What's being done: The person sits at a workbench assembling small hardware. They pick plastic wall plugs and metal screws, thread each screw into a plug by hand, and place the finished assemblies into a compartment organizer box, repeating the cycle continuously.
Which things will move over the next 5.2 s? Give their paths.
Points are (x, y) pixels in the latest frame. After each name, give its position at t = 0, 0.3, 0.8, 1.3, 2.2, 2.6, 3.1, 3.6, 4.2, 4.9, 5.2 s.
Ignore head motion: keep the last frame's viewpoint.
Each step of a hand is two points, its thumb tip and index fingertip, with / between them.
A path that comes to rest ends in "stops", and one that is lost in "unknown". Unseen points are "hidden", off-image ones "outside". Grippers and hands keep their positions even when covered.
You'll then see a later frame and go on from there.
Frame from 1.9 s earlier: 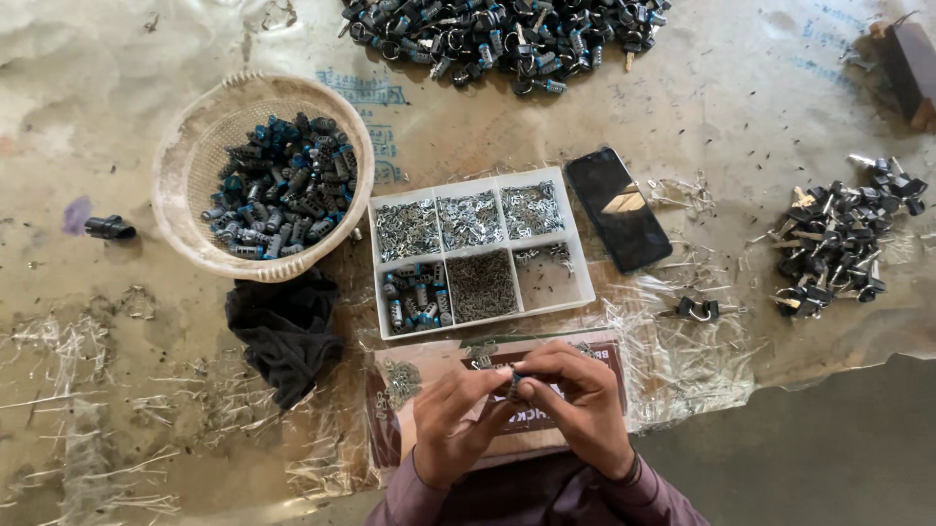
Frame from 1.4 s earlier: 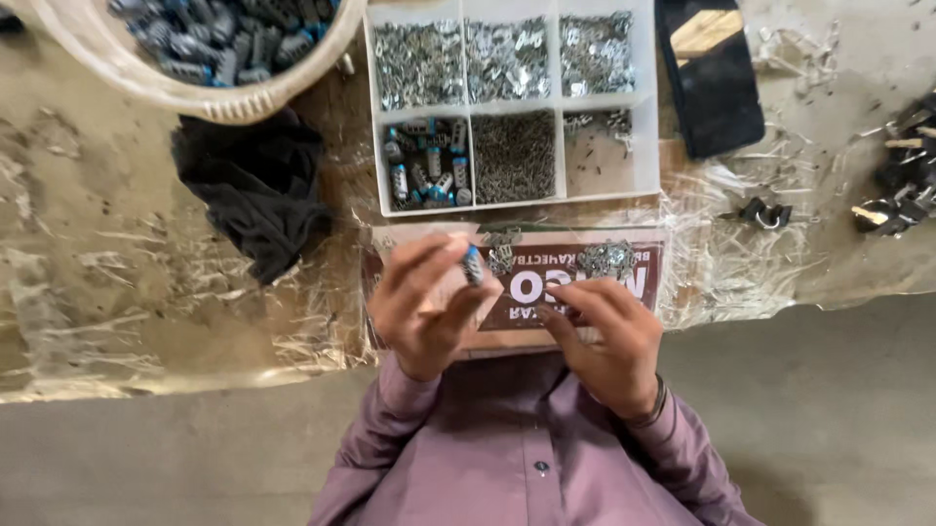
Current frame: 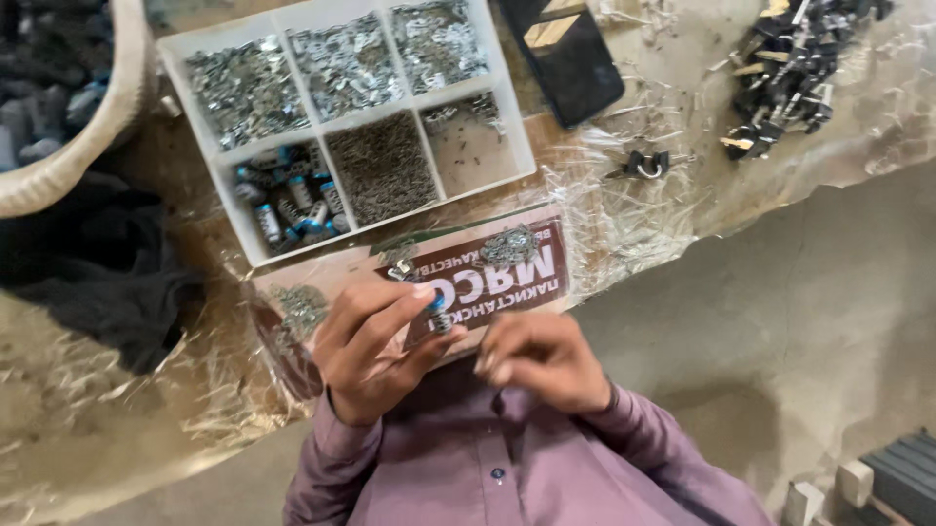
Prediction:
grey lock cylinder with blue end: (439, 311) (443, 305) (450, 310) (437, 303) (431, 308) (454, 322) (451, 311) (452, 313) (441, 299) (444, 290) (442, 284)
left hand: (462, 332)/(423, 292) (457, 323)/(428, 290) (460, 325)/(438, 292) (459, 326)/(425, 288) (457, 326)/(416, 293) (473, 346)/(441, 304) (459, 327)/(435, 293) (469, 334)/(444, 296) (460, 316)/(423, 279) (468, 312)/(433, 270) (459, 302)/(427, 263)
right hand: (492, 369)/(493, 361) (492, 305)/(493, 298) (476, 303)/(475, 293) (478, 286)/(490, 268) (497, 344)/(493, 315) (504, 300)/(506, 280) (479, 310)/(477, 301) (497, 313)/(497, 284) (473, 333)/(483, 269) (508, 318)/(510, 316) (494, 267)/(496, 255)

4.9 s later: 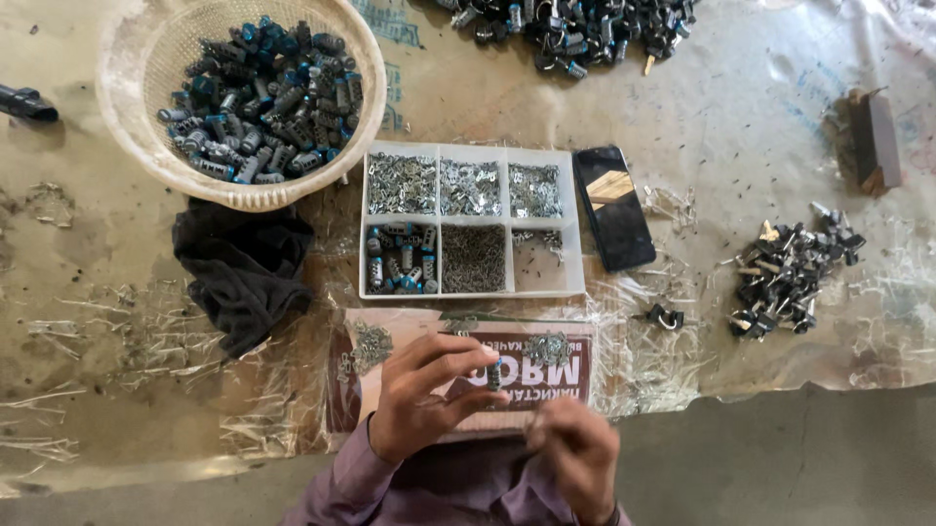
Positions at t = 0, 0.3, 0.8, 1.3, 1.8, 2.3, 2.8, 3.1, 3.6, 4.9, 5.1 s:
black-headed keys on a ring: (664, 317) (664, 317) (664, 317) (664, 317) (664, 317) (665, 326) (542, 365) (533, 364) (509, 366) hidden hidden
left hand: (505, 402)/(492, 355) (500, 391)/(488, 349) (500, 402)/(489, 361) (505, 412)/(494, 362) (501, 409)/(491, 363) (475, 387)/(483, 367) (475, 365)/(483, 348) (474, 366)/(482, 350) (478, 381)/(475, 348) (395, 333)/(394, 324) (398, 327)/(397, 318)
right hand: (527, 426)/(531, 423) (529, 374)/(535, 363) (522, 382)/(549, 375) (517, 390)/(555, 389) (512, 389)/(526, 356) (654, 335)/(674, 319) (537, 380)/(546, 362) (524, 367)/(531, 348) (508, 374)/(507, 352) (737, 247)/(750, 232) (817, 222)/(830, 208)

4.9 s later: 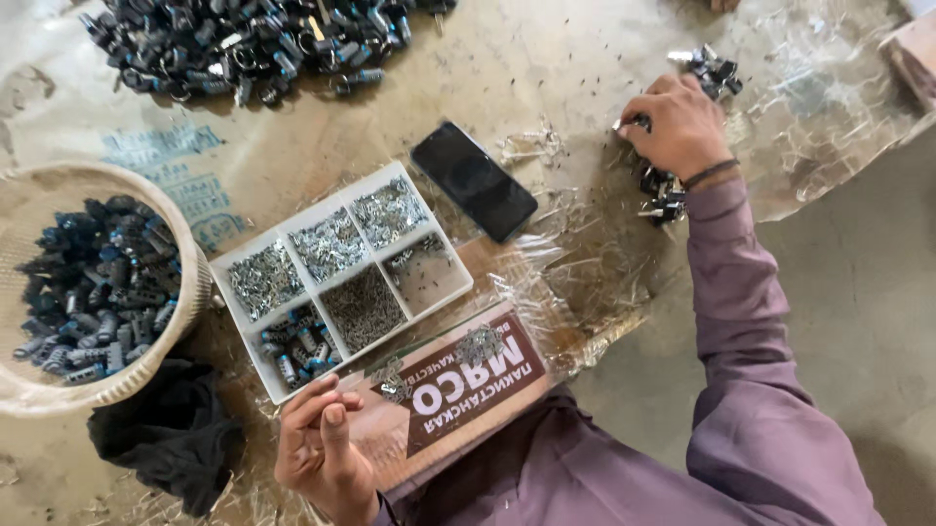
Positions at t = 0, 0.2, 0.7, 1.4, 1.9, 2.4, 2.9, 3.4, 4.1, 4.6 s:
black-headed keys on a ring: hidden (691, 68) (702, 55) (502, 366) (492, 377) (565, 256) (539, 254) stops
grey lock cylinder with blue end: hidden hidden hidden hidden hidden hidden (337, 337) (411, 326) (340, 281) (342, 297)
left hand: (332, 403)/(330, 394) (333, 396)/(332, 387) (348, 389)/(349, 380) (490, 406)/(492, 389) (475, 394)/(472, 379) (279, 357)/(266, 344) (339, 365)/(332, 344) (420, 355)/(390, 331) (345, 304)/(310, 274) (348, 310)/(312, 282)
right hand: (620, 131)/(624, 109) (669, 70)/(674, 48) (703, 22)/(680, 13) (515, 370)/(501, 340) (511, 380)/(515, 360) (565, 246)/(565, 240) (501, 294)/(501, 271) (438, 329)/(434, 312) (363, 278)/(354, 272) (361, 289)/(347, 274)

